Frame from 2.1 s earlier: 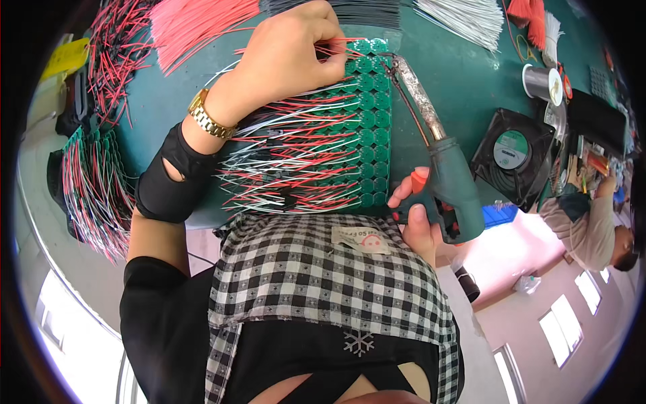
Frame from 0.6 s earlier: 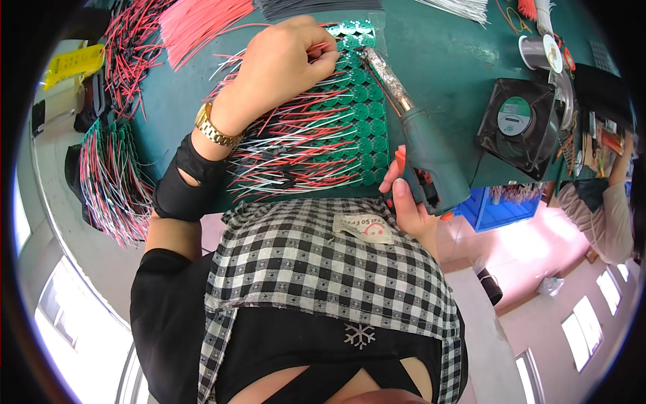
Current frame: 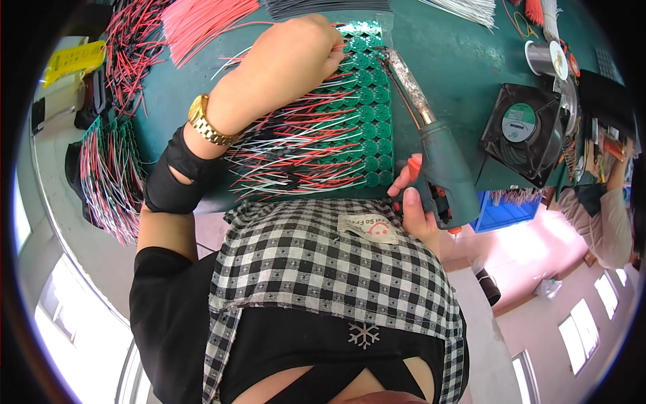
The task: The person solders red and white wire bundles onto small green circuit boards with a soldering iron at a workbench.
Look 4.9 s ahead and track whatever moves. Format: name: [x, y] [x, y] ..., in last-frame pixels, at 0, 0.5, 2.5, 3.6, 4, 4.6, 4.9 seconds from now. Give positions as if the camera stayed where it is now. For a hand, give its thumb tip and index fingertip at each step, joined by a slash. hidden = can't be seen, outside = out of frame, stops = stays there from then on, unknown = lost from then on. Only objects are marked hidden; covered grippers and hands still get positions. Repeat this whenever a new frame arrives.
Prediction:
dark green soldering gun: [440, 148] [437, 147] [427, 141] [444, 157] [448, 146] [436, 131] [434, 124]
small bunch of red wires: [334, 47] [299, 27] [337, 45] [288, 2] [329, 43] [342, 45] [340, 42]
left hand: [333, 51]/[327, 45] [332, 54]/[338, 40] [342, 56]/[338, 52] [302, 6]/[310, 7] [338, 48]/[348, 39] [349, 44]/[347, 38] [349, 43]/[344, 36]
right hand: [403, 189]/[407, 166] [403, 187]/[404, 176] [399, 188]/[404, 154] [409, 196]/[416, 161] [412, 186]/[418, 152] [404, 173]/[408, 148] [404, 168]/[406, 151]

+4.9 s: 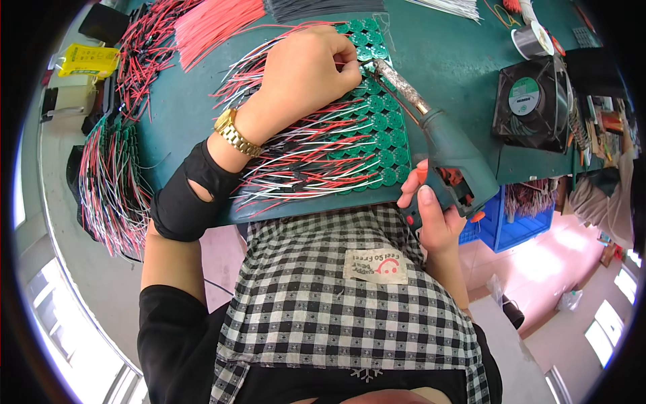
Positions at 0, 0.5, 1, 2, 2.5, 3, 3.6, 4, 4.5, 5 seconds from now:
dark green soldering gun: [444, 135] [486, 182] [462, 169] [434, 159] [460, 169] [452, 174] [440, 179] [420, 176] [440, 176] [454, 175]
small bunch of red wires: [342, 65] [342, 62] [341, 61] [337, 74] [333, 73] [324, 79] [313, 87] stops
left hand: [350, 64]/[345, 58] [349, 63]/[345, 58] [351, 61]/[348, 55] [345, 73]/[341, 68] [341, 71]/[337, 67] outside/[211, 11] [326, 88]/[327, 83] stops
right hand: [419, 188]/[419, 169] [437, 219]/[449, 178] [429, 214]/[435, 174] [406, 210]/[413, 188] [430, 215]/[430, 173] [425, 218]/[425, 177] [412, 224]/[412, 187] [396, 224]/[393, 205] [411, 222]/[415, 183] [423, 223]/[428, 182]

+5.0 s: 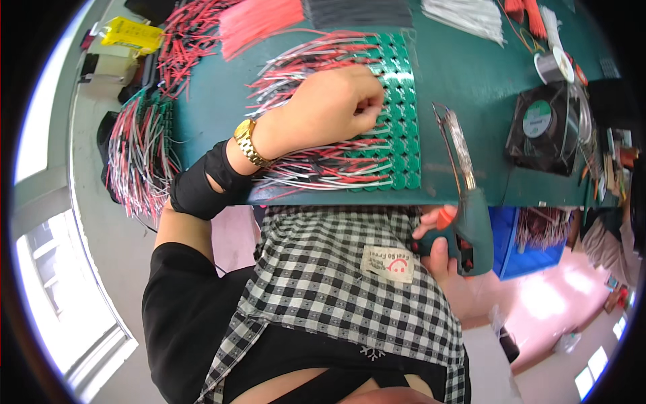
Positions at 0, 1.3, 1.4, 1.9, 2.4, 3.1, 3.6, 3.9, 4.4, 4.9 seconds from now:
dark green soldering gun: [472, 204] [475, 230] [466, 229] [456, 224] [467, 227] [470, 234] [457, 233] [451, 231] [466, 230] [464, 245]
small bunch of red wires: [363, 105] [365, 126] [368, 124] [377, 128] [378, 125] [382, 131] [376, 142] [378, 142] [378, 141] [376, 148]
left hand: [374, 110]/[371, 104] [377, 124]/[373, 121] [381, 125]/[375, 122] [383, 126]/[378, 123] [383, 124]/[380, 121] [385, 133]/[383, 131] [380, 140]/[378, 137] [383, 140]/[381, 137] [382, 141]/[381, 136] [380, 144]/[378, 141]
right hand: [438, 241]/[448, 206] [439, 260]/[453, 227] [437, 260]/[446, 229] [425, 259]/[431, 230] [433, 259]/[443, 226] [437, 265]/[441, 238] [428, 265]/[428, 248] [418, 268]/[426, 242] [430, 266]/[440, 232] [432, 279]/[440, 246]

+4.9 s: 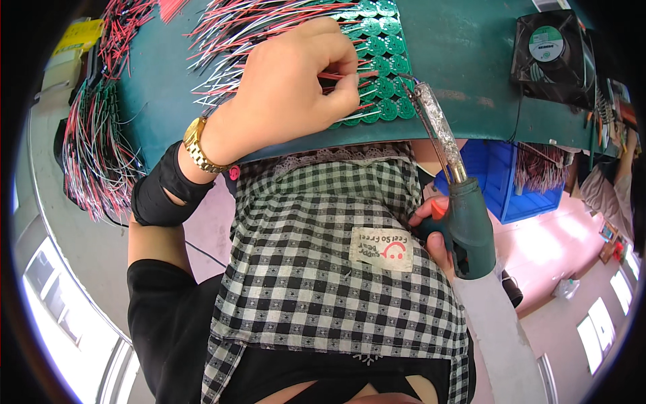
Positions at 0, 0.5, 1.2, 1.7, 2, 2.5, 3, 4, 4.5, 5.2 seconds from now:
dark green soldering gun: [465, 197] [454, 195] [469, 199] [453, 192] [453, 193] [462, 199] [462, 196] [448, 208] [445, 207] [469, 199]
small bunch of red wires: [337, 77] [342, 85] [334, 83] [331, 79] [333, 79] [325, 77] [321, 68] [324, 106] [329, 109] [353, 101]
left hand: [342, 71]/[338, 67] [339, 83]/[340, 77] [338, 82]/[336, 77] [331, 75]/[332, 71] [334, 75]/[333, 72] [327, 72]/[327, 69] [332, 61]/[334, 59] [325, 99]/[328, 95] [331, 101]/[334, 98] [331, 101]/[334, 98]
right hand: [426, 239]/[435, 196] [421, 236]/[420, 214] [429, 237]/[429, 203] [410, 237]/[415, 202] [414, 234]/[424, 195] [418, 237]/[418, 213] [419, 233]/[431, 189] [413, 248]/[420, 211] [408, 245]/[414, 214] [415, 241]/[426, 203]

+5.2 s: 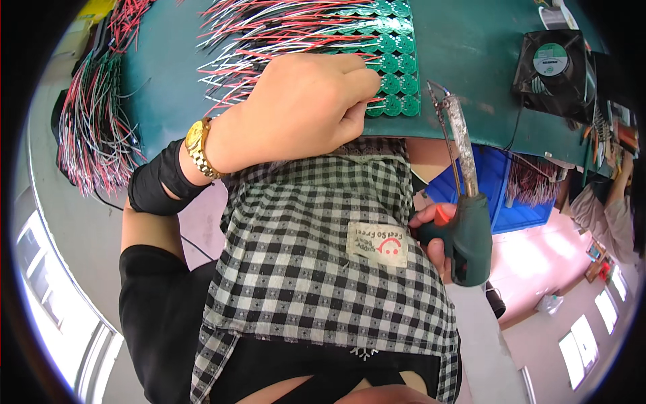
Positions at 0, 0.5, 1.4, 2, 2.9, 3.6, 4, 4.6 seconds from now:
dark green soldering gun: [472, 210] [474, 174] [484, 180] [493, 180] [522, 128] [501, 122] [542, 152] [536, 164]
left hand: [351, 98]/[355, 95] outside outside unknown
right hand: [417, 245]/[430, 209] [438, 214]/[444, 176] [445, 224]/[455, 176] [451, 215]/[466, 180] [473, 187]/[477, 135] [456, 179]/[464, 163] [491, 205]/[502, 151] [489, 222]/[500, 162]

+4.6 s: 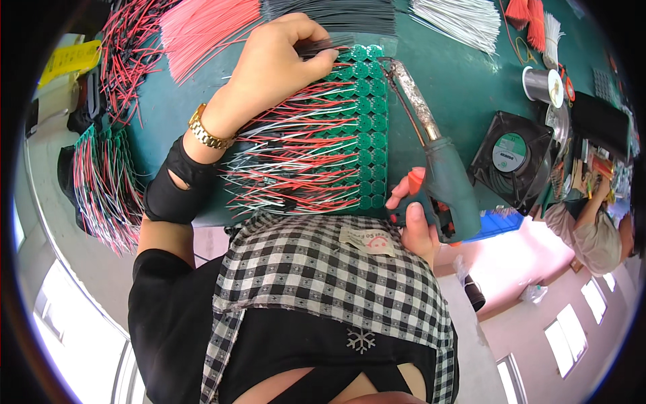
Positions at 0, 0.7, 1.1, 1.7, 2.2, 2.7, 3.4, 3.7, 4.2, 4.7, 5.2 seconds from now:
dark green soldering gun: [444, 164] [426, 154] [442, 163] [448, 173] [441, 149] [429, 144] [427, 140] [448, 159] [449, 176] [438, 168] [438, 166]
small bunch of black wires: [318, 45] [325, 58] [325, 56] [317, 37] [327, 48] [338, 51] [344, 56] [346, 55] [347, 50] [350, 68] [355, 74]
left hand: [327, 51]/[320, 43] [326, 66]/[326, 57] [327, 63]/[326, 55] [330, 42]/[328, 38] [334, 55]/[330, 44] [346, 63]/[339, 54] [349, 64]/[344, 56] [350, 65]/[346, 56] [353, 61]/[347, 52] [357, 75]/[356, 69] [363, 77]/[359, 72]
right hand: [413, 209]/[418, 167] [399, 200]/[398, 186] [409, 205]/[414, 176] [416, 211]/[420, 174] [409, 194]/[413, 160] [401, 186]/[406, 160] [402, 180]/[397, 176] [414, 197]/[420, 168] [420, 211]/[423, 176] [407, 208]/[412, 178] [409, 208]/[410, 189]

